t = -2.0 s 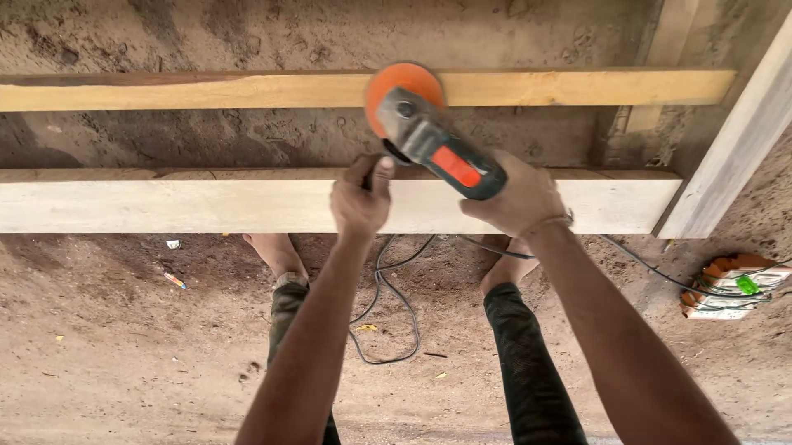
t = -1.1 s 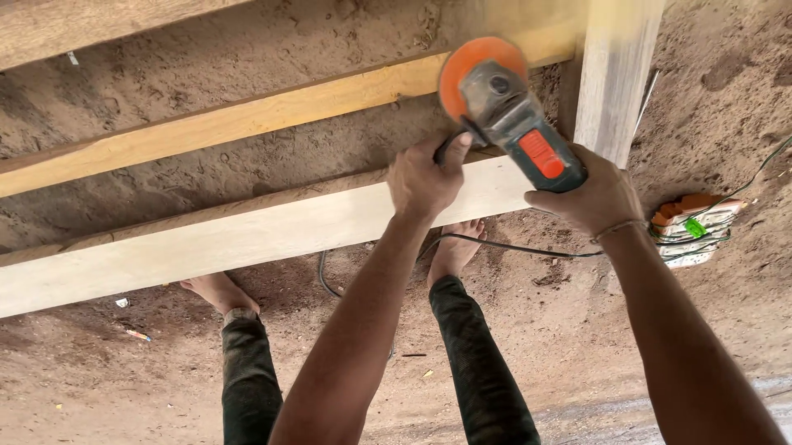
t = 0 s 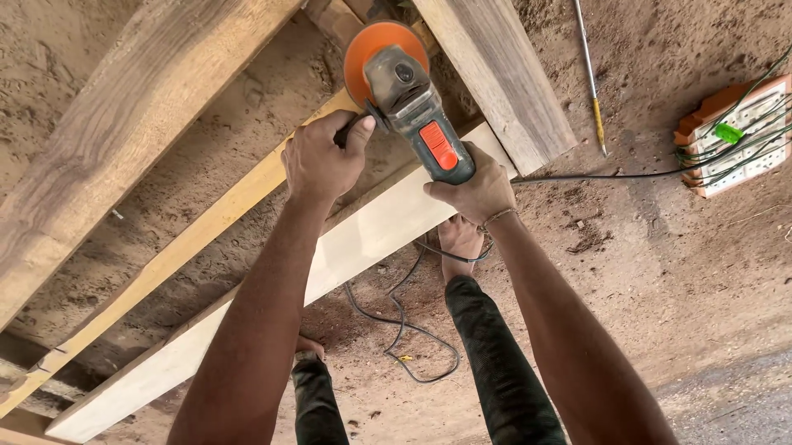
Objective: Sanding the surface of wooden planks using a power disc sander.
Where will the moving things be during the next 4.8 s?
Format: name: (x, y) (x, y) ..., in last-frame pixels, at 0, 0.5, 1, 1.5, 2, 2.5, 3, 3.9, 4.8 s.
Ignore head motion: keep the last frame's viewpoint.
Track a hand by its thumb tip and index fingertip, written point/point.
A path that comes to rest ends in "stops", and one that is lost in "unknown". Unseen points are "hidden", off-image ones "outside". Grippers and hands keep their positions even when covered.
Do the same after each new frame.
power disc sander with orange disc: (417, 112) (445, 121) (378, 152) (283, 224) (429, 133) (332, 199) (429, 130) outside outside
left hand: (374, 119)/(360, 134) (403, 126)/(384, 135) (334, 162)/(324, 170) (250, 244)/(250, 253) (387, 134)/(367, 149) (295, 211)/(291, 216) (384, 132)/(366, 145) outside/(219, 6) outside/(315, 21)
right hand: (428, 190)/(447, 161) (446, 198)/(464, 174) (389, 222)/(403, 194) (318, 278)/(330, 243) (427, 203)/(445, 183) (356, 256)/(371, 225) (423, 203)/(443, 182) (326, 79)/(362, 48) (398, 103)/(426, 83)

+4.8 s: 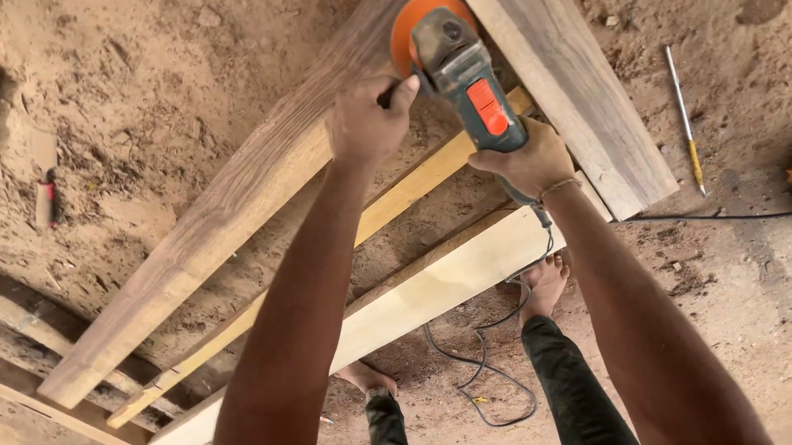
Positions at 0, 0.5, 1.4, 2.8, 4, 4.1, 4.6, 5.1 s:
power disc sander with orange disc: (465, 70) (337, 111) (403, 108) (294, 228) (377, 172) (366, 185) (261, 261) (185, 301)
left hand: (411, 79)/(400, 98) (292, 129)/(289, 143) (350, 124)/(347, 134) (259, 250)/(264, 253) (342, 190)/(337, 197) (325, 202)/(323, 206) (222, 282)/(231, 289) (142, 321)/(154, 325)
right hand: (473, 162)/(499, 141) (370, 192)/(390, 175) (420, 195)/(440, 173) (326, 286)/(341, 253) (407, 247)/(422, 227) (395, 255)/(410, 239) (297, 319)/(313, 298) (218, 351)/(234, 331)

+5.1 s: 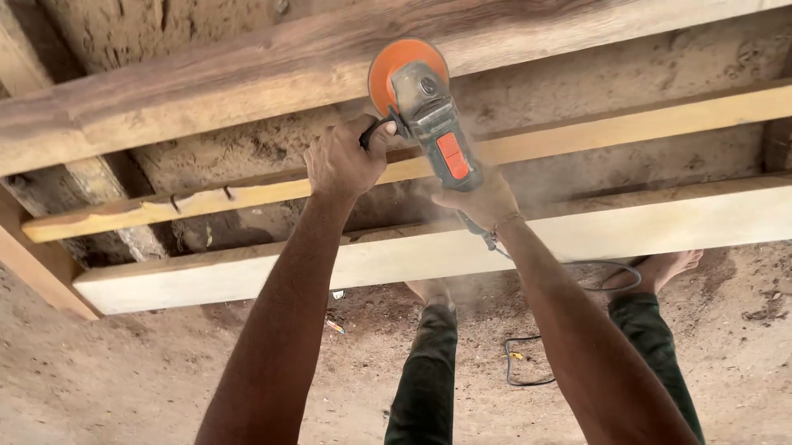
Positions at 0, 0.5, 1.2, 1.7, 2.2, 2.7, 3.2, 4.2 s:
power disc sander with orange disc: (437, 122) (243, 136) (312, 87) (87, 132) (236, 90) (425, 47) (548, 18) (212, 116)
left hand: (394, 122)/(376, 136) (212, 160)/(218, 181) (256, 116)/(271, 126) (83, 167)/(109, 175) (200, 121)/(217, 127) (376, 77)/(377, 88) (489, 24)/(470, 59) (188, 143)/(207, 159)
right hand: (437, 199)/(449, 185) (290, 206)/(308, 177) (362, 168)/(380, 140) (160, 177)/(177, 152) (295, 162)/(311, 134) (464, 137)/(482, 118) (552, 123)/(561, 117) (259, 181)/(276, 152)

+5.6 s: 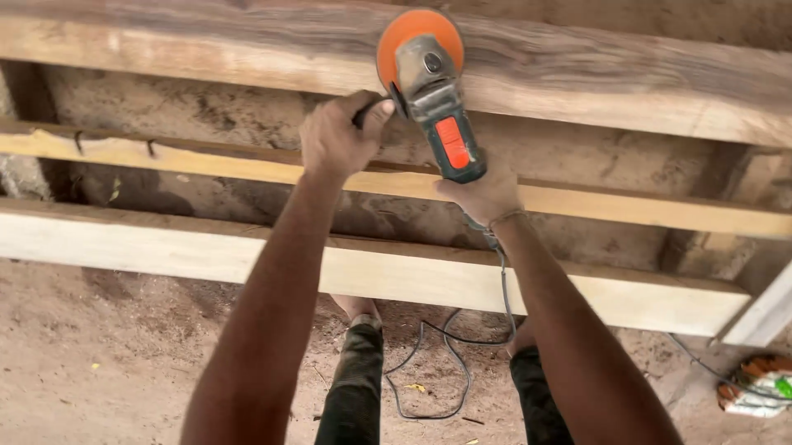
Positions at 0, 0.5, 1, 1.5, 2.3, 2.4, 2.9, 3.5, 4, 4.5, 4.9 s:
power disc sander with orange disc: (437, 106) (181, 68) (222, 48) (375, 66) (683, 104) (713, 117) (486, 101) (227, 78) (286, 130) (492, 161) (621, 174)
left hand: (394, 101)/(382, 110) (135, 81)/(144, 91) (176, 69)/(186, 80) (325, 78)/(321, 91) (652, 88)/(613, 100) (688, 95)/(643, 98) (441, 87)/(424, 93) (168, 79)/(177, 79) (242, 140)/(242, 135) (453, 158)/(444, 160) (590, 161)/(567, 163)
right hand: (439, 185)/(456, 165) (223, 158)/(243, 134) (274, 143)/(294, 121) (395, 165)/(415, 149) (633, 190)/(641, 183) (648, 194)/(652, 186) (463, 181)/(479, 170) (247, 175)/(277, 155) (306, 212)/(334, 194) (491, 238)/(514, 223) (585, 243)/(605, 235)

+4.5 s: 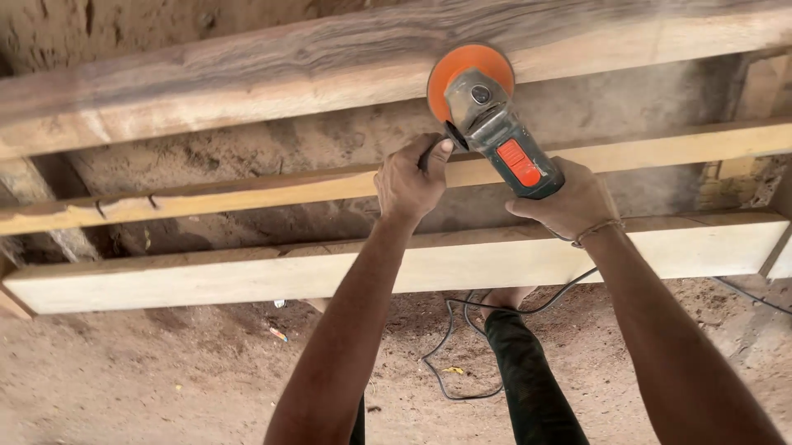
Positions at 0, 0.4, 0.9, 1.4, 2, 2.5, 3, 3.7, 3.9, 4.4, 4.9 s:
power disc sander with orange disc: (493, 131) (643, 105) (530, 99) (253, 116) (87, 159) (142, 125) (94, 127) (59, 120) (119, 100) outside (49, 62)
left hand: (450, 139)/(444, 143) (601, 102)/(578, 111) (486, 88)/(463, 100) (194, 129)/(201, 137) (37, 177)/(52, 173) (97, 153)/(121, 152) (70, 165)/(73, 157) (37, 153)/(68, 153) (78, 121)/(110, 124) outside (26, 97)/(67, 105)
right hand: (511, 208)/(534, 187) (622, 189)/(644, 174) (509, 178)/(525, 165) (282, 197)/(303, 178) (130, 229)/(157, 204) (202, 197)/(223, 159) (146, 201)/(175, 159) (99, 179)/(144, 143) (162, 171)/(199, 143) outside (101, 134)/(151, 104)

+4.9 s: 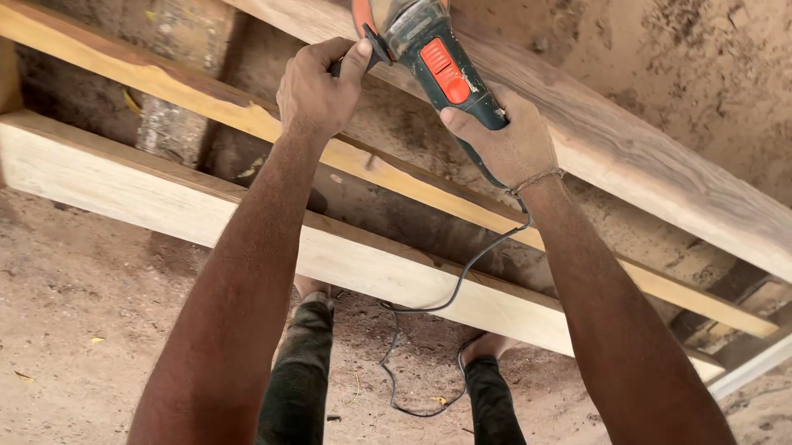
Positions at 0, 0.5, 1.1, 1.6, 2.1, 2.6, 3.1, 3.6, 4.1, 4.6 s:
power disc sander with orange disc: (420, 31) (532, 109) (716, 189) (642, 197) (451, 137) (326, 51) (455, 132) (512, 112) (330, 18) outside
left hand: (370, 42)/(363, 57) (487, 114)/(467, 121) (683, 178)/(660, 175) (628, 177)/(596, 170) (415, 117)/(390, 122) (280, 53)/(276, 57) (406, 126)/(402, 123) (477, 91)/(455, 94) (267, 13)/(267, 16) (193, 6)/(204, 11)
right hand: (440, 118)/(463, 108) (543, 185)/(558, 162) (694, 248)/(697, 241) (611, 241)/(596, 235) (430, 190)/(430, 194) (339, 139)/(368, 133) (453, 200)/(476, 206) (484, 179)/(495, 178) (346, 105)/(378, 88) (285, 81)/(330, 54)

